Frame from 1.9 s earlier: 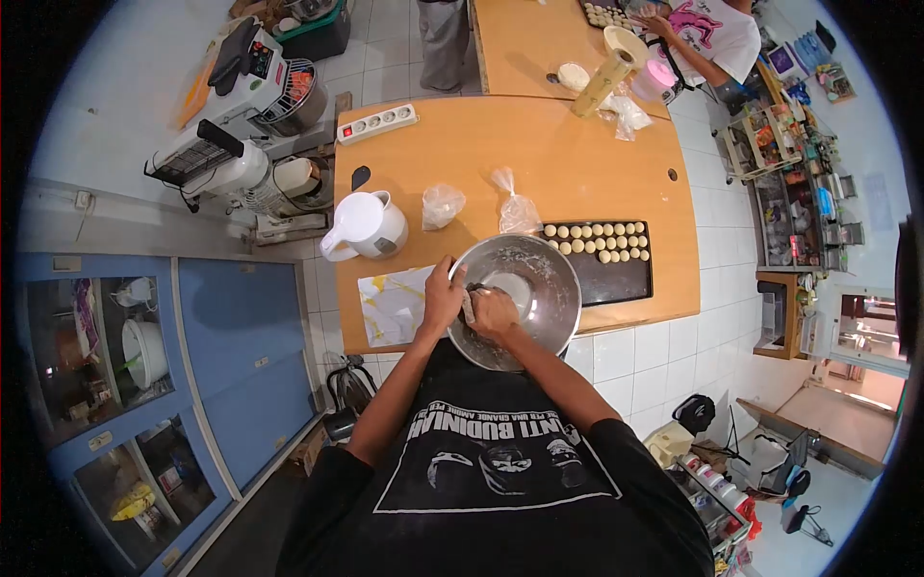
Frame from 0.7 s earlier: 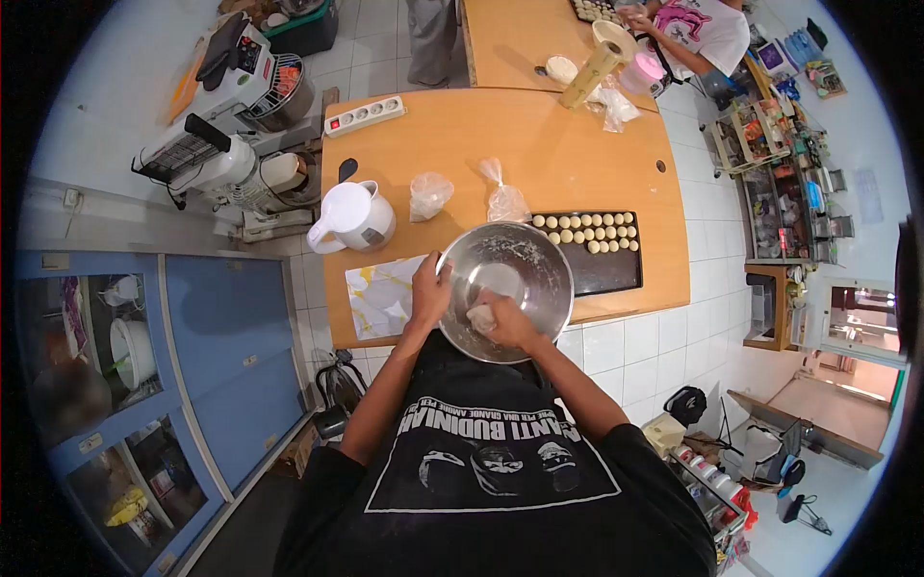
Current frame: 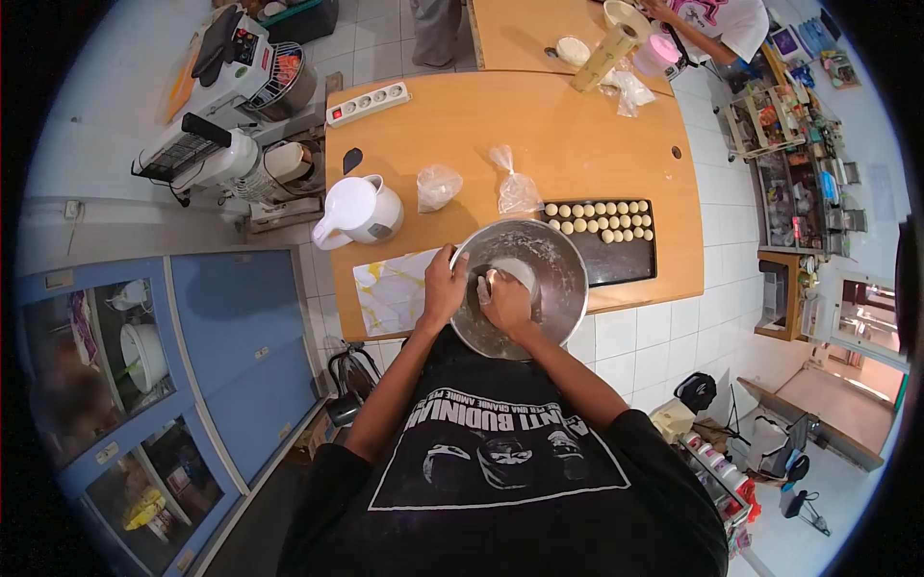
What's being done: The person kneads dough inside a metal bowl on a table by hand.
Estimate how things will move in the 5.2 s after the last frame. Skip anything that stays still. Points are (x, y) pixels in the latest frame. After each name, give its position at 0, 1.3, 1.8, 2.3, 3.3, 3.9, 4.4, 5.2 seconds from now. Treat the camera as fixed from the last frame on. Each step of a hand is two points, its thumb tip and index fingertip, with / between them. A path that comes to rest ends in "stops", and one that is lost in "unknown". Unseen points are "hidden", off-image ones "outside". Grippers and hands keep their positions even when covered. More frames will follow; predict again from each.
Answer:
lump of pale dough: (488, 290) (496, 320) (478, 303) (481, 283) (482, 292) (485, 278) (488, 312) (484, 287)
right hand: (477, 282)/(488, 285) (484, 316)/(495, 307) (471, 292)/(485, 304) (474, 276)/(483, 283) (475, 285)/(486, 288) (483, 270)/(490, 267) (483, 312)/(490, 295) (476, 280)/(490, 285)

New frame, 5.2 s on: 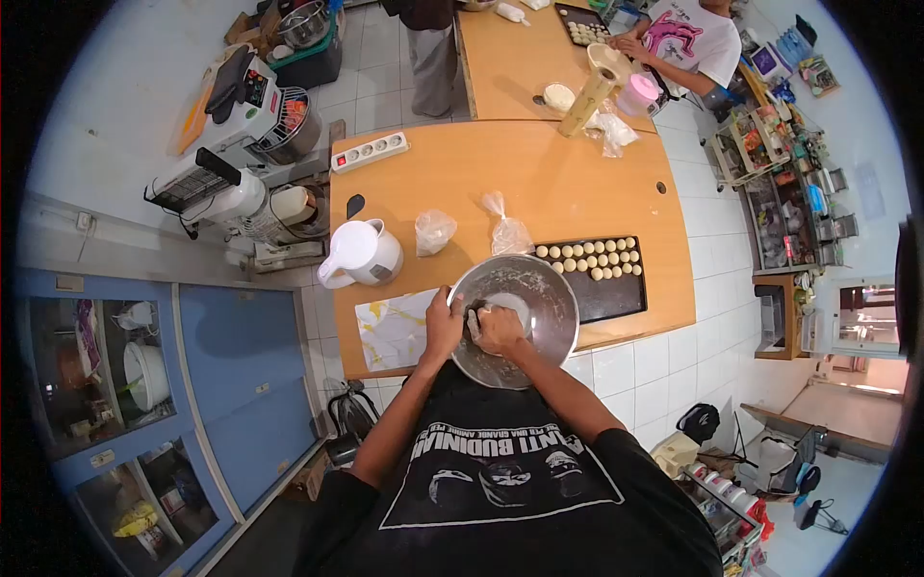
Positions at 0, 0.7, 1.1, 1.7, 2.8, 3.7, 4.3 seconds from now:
lump of pale dough: (478, 325) (491, 339) (480, 343) (472, 325) (498, 320) (481, 334) (495, 324)
right hand: (471, 318)/(484, 323) (484, 336)/(495, 334) (475, 337)/(481, 330) (465, 320)/(472, 316) (490, 318)/(495, 316) (476, 335)/(486, 335) (492, 318)/(494, 304)

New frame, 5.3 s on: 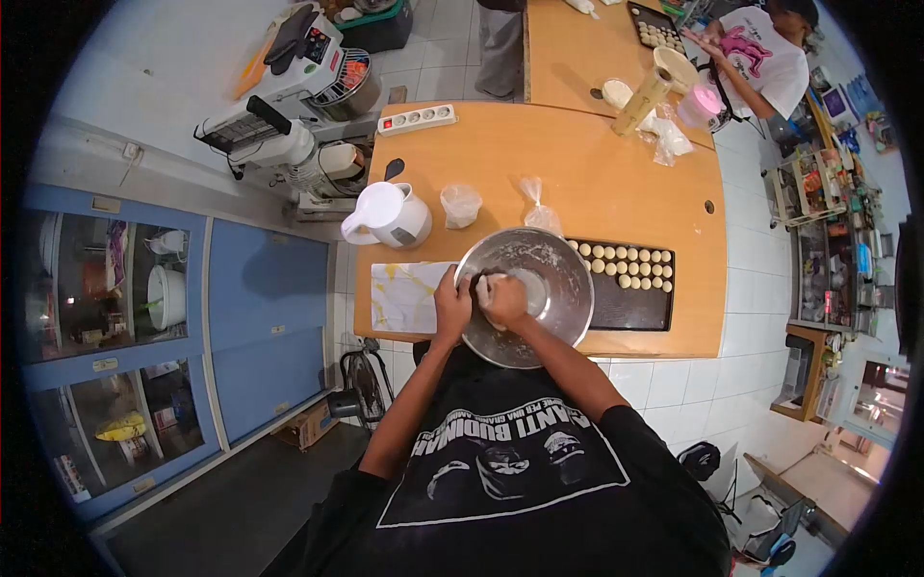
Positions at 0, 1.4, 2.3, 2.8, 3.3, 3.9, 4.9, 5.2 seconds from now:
lump of pale dough: (487, 293) (486, 303) (517, 289) (505, 283) (504, 286) (500, 310) (493, 292) (490, 282)
right hand: (478, 281)/(487, 288) (478, 295)/(487, 301) (532, 306)/(531, 278) (507, 300)/(496, 267) (504, 303)/(497, 267) (492, 314)/(498, 291) (485, 285)/(495, 283) (483, 272)/(492, 277)

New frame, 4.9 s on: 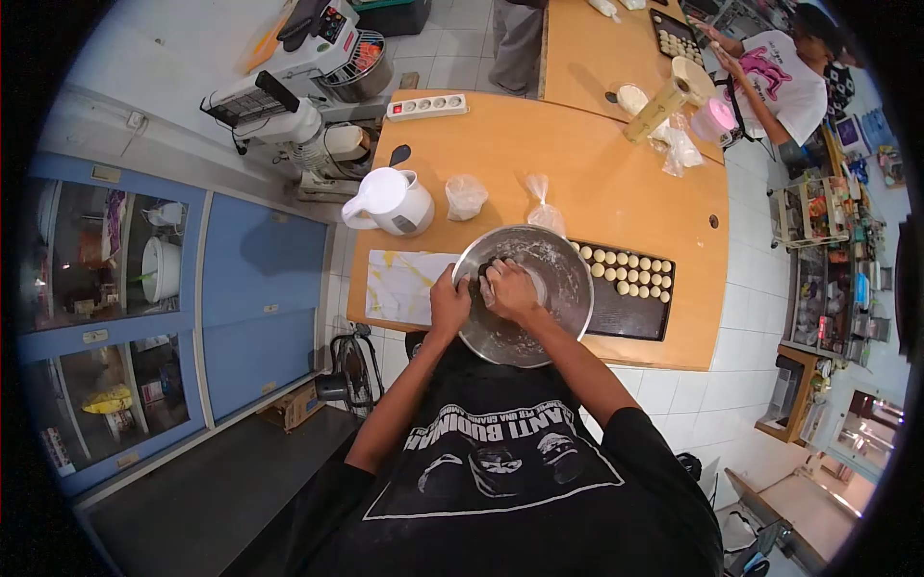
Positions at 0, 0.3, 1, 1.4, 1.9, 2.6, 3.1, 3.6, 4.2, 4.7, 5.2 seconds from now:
lump of pale dough: (491, 288) (489, 278) (506, 316) (497, 313) (494, 298) (497, 304) (499, 305) (486, 296) (485, 295) (492, 318) (484, 311)
right hand: (483, 281)/(493, 279) (483, 267)/(491, 273) (501, 325)/(509, 301) (494, 321)/(496, 313) (485, 312)/(490, 299) (487, 315)/(485, 286) (494, 309)/(489, 296) (479, 291)/(488, 291) (481, 289)/(488, 283) (487, 323)/(491, 313) (477, 306)/(491, 312)

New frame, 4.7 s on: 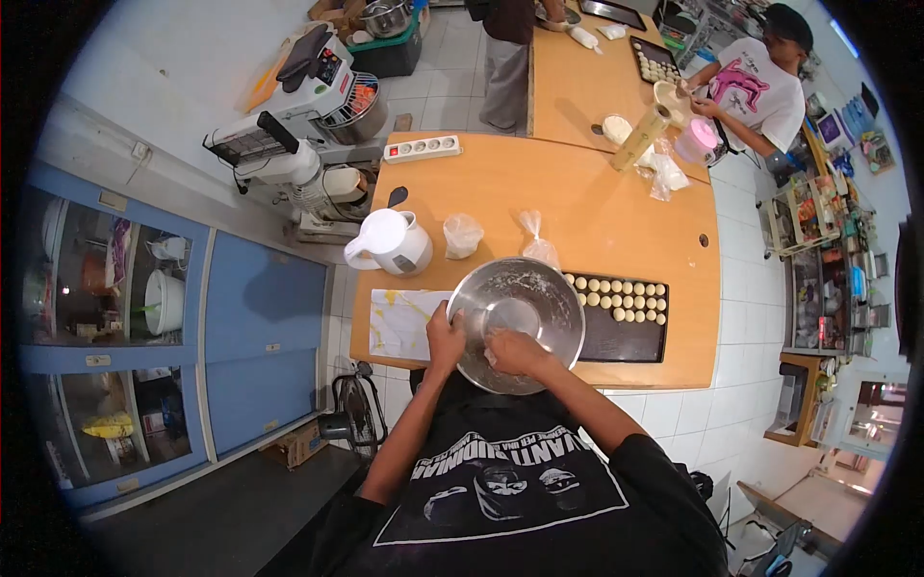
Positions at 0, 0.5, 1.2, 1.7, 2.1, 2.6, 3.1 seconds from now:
lump of pale dough: (492, 351) (484, 345) (500, 330) (489, 348) (484, 329) (492, 325) (482, 338)
right hand: (488, 356)/(492, 346) (477, 340)/(491, 345) (492, 331)/(501, 323) (482, 339)/(495, 334) (476, 320)/(491, 328) (491, 322)/(496, 303) (474, 335)/(484, 332)

